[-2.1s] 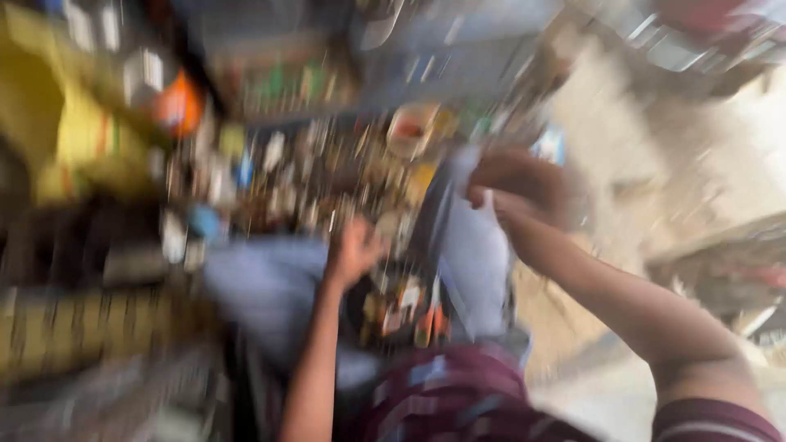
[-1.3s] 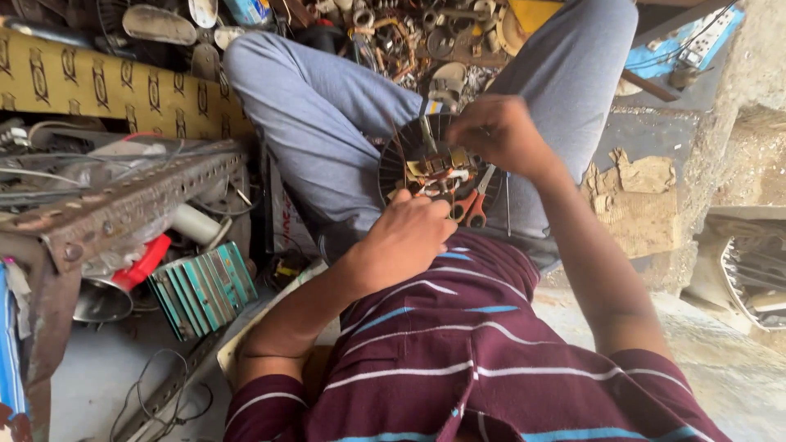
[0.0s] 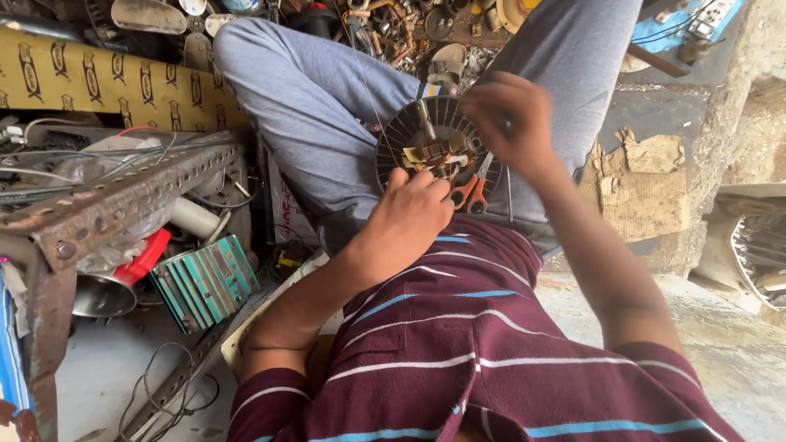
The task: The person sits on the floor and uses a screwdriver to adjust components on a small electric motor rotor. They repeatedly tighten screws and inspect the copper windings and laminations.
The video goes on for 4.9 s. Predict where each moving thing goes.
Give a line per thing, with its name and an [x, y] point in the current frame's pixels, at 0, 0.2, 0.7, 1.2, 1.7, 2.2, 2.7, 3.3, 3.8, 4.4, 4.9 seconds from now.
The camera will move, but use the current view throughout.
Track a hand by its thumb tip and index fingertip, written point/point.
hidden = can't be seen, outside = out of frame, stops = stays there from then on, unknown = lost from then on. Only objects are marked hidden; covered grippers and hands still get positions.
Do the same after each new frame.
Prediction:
thin copper wire: [377, 117] [394, 118] [432, 121] [367, 126] [434, 124] hidden hidden hidden hidden hidden hidden
left hand: [441, 214]/[437, 216] [416, 173]/[402, 178] [460, 38]/[446, 38] [432, 220]/[421, 219] [456, 45]/[448, 48] [424, 203]/[421, 211] [412, 118]/[408, 112] [415, 116]/[409, 107] [433, 97]/[410, 95] [406, 98]/[398, 87] [405, 100]/[388, 100]
right hand: [469, 107]/[467, 101] [446, 191]/[435, 168] [444, 102]/[451, 97] [460, 176]/[446, 162] [448, 102]/[450, 88] [459, 187]/[444, 167] [445, 202]/[438, 174] [438, 196]/[431, 172] [442, 186]/[448, 180] [436, 186]/[431, 168] [407, 192]/[398, 159]

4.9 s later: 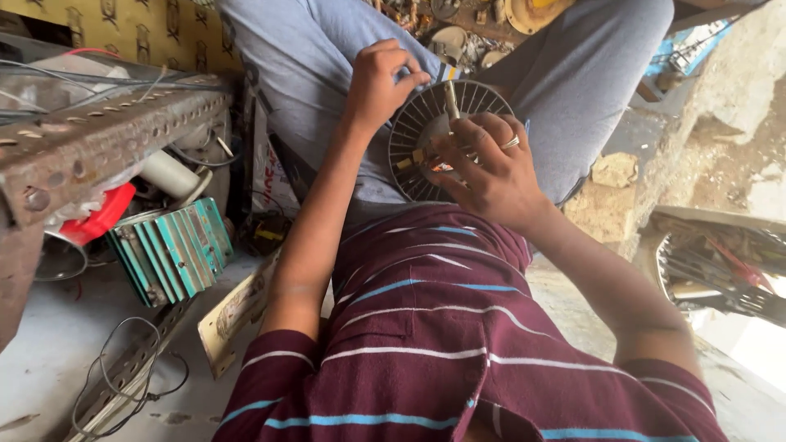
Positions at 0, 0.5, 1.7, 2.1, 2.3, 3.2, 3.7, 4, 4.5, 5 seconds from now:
motor stator with copper windings and shaft: [457, 140] [451, 140] [465, 134] [467, 139] [460, 141] [478, 141] [473, 139] [468, 145] [473, 145] [467, 144]
thin copper wire: hidden hidden hidden hidden [448, 100] [425, 114] outside [432, 26] [455, 70] [477, 113]
left hand: [431, 79]/[413, 76] [429, 77]/[411, 72] [456, 133]/[461, 121] [445, 98]/[458, 89] [452, 108]/[430, 100] [470, 201]/[464, 203] [462, 77]/[454, 70] [512, 46]/[503, 54] [448, 163]/[435, 168] [527, 33]/[513, 28]
right hand: [432, 179]/[434, 144] [442, 173]/[441, 134] [460, 157]/[486, 120] [518, 91]/[503, 88] [473, 88]/[477, 109] [505, 151]/[496, 143] [475, 180]/[479, 166] [483, 87]/[479, 77] [469, 190]/[473, 165] [475, 88]/[473, 70]

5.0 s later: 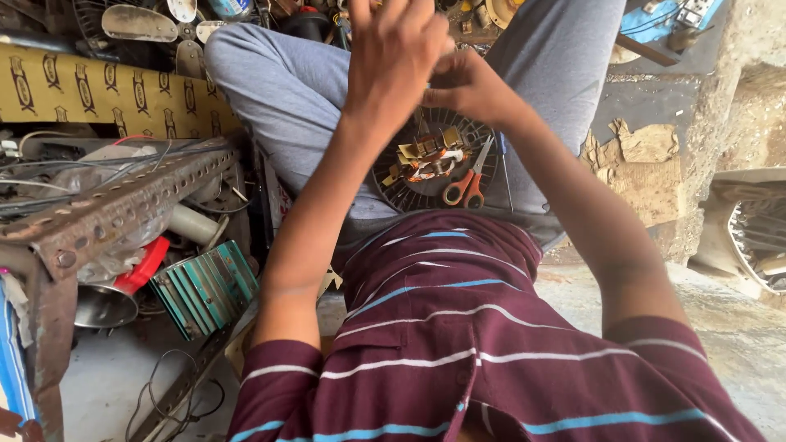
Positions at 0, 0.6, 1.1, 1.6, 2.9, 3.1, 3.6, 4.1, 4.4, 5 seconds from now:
motor stator with copper windings and shaft: [430, 152] [429, 148] [458, 151] [430, 149] [436, 152] [446, 141] [434, 148] [436, 146] [435, 148] [447, 142]
thin copper wire: [424, 123] hidden hidden hidden hidden hidden [356, 26] [404, 130] [401, 123] [394, 111]
left hand: [450, 42]/[435, 41] [404, 131]/[390, 135] [447, 145]/[446, 141] [404, 119]/[395, 120] [453, 56]/[446, 59] [451, 173]/[444, 176] [419, 89]/[409, 85] [451, 205]/[444, 208] [414, 129]/[402, 136] [450, 186]/[448, 180]
right hand: [424, 100]/[420, 85] [442, 195]/[435, 171] [442, 118]/[442, 107] [443, 196]/[435, 172] [436, 92]/[437, 83] [451, 115]/[443, 106] [452, 183]/[442, 168] [458, 112]/[454, 103] [443, 192]/[438, 171] [460, 119]/[454, 112]

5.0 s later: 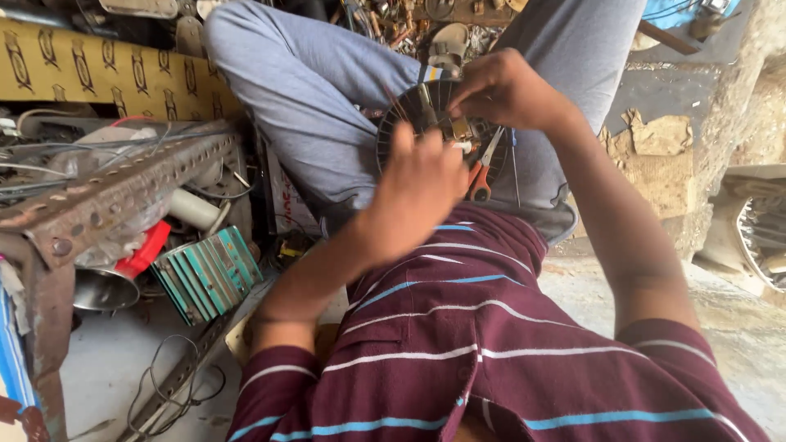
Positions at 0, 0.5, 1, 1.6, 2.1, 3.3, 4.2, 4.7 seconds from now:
motor stator with copper windings and shaft: [450, 134] [437, 139] [448, 134] [434, 138] [429, 139] [463, 194] [479, 224] [507, 255]
thin copper wire: [394, 101] [369, 2] [412, 103] [345, 98] hidden [432, 89] [484, 134] [491, 197]
left hand: [451, 180]/[449, 174] [435, 77]/[425, 67] [451, 185]/[443, 183] [423, 187]/[412, 181] [420, 98]/[412, 92] [475, 159]/[472, 144] [492, 203]/[488, 197] [508, 296]/[503, 290]
right hand: [464, 110]/[458, 102] [447, 184]/[443, 161] [461, 120]/[457, 111] [457, 154]/[458, 151] [439, 162]/[436, 154] [488, 184]/[491, 137] [507, 208]/[509, 172] [581, 245]/[544, 202]

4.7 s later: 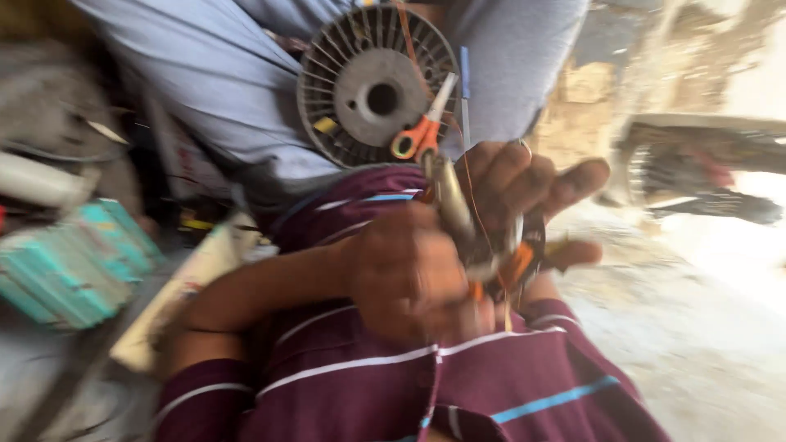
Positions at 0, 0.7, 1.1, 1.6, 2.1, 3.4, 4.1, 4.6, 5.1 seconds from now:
motor stator with copper windings and shaft: [485, 252] [491, 284] [487, 243] [389, 69] [382, 72] [384, 77] [408, 76] [384, 80] [384, 82]
thin copper wire: [469, 184] [498, 204] [463, 105] hidden hidden hidden hidden hidden outside
left hand: [491, 309]/[492, 316] [465, 398]/[484, 377] [461, 289]/[455, 289] [382, 88]/[358, 63] [383, 87]/[365, 82] [354, 39]/[338, 18] [409, 67]/[400, 76] [363, 145]/[348, 140] outside
right hand: [573, 238]/[527, 180] [556, 262]/[539, 188] [537, 201]/[532, 139] [431, 70]/[426, 29] [404, 76]/[401, 61] [385, 143]/[375, 106] [396, 41]/[393, 27] [399, 140]/[390, 116] [453, 39]/[444, 15]

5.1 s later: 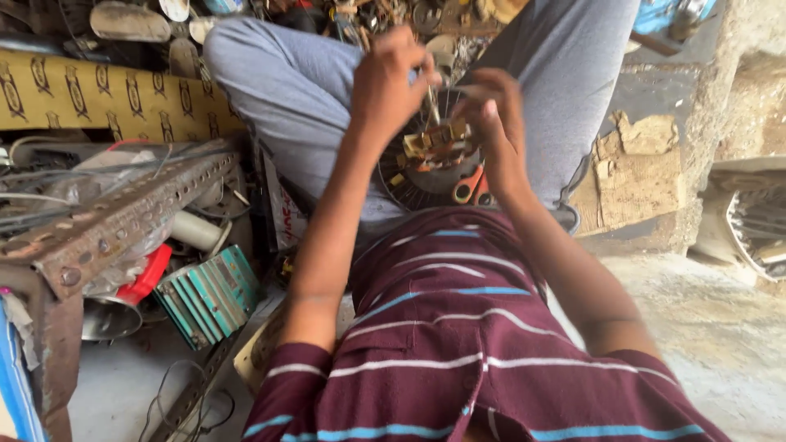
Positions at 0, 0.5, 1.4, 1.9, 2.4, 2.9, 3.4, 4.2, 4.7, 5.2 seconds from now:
motor stator with copper windings and shaft: [437, 144] [440, 145] [443, 146] [461, 142] [446, 147] [461, 148] [448, 145] stops
thin copper wire: [365, 39] [365, 32] hidden hidden hidden hidden hidden [430, 109] [418, 104] [444, 119]
left hand: [440, 81]/[424, 75] [447, 70]/[427, 67] [429, 128]/[413, 128] [469, 97]/[461, 91] [429, 134]/[412, 136] [468, 93]/[461, 83] [421, 141]/[408, 138] [434, 68]/[415, 58] [401, 63]/[384, 63] [474, 22]/[457, 27]
right hand: [490, 109]/[483, 94] [455, 94]/[442, 100] [453, 191]/[449, 167] [449, 94]/[448, 86] [458, 187]/[448, 165] [450, 98]/[455, 94] [453, 190]/[450, 170] [451, 192]/[452, 174] [447, 181]/[447, 166] [443, 97]/[434, 85]

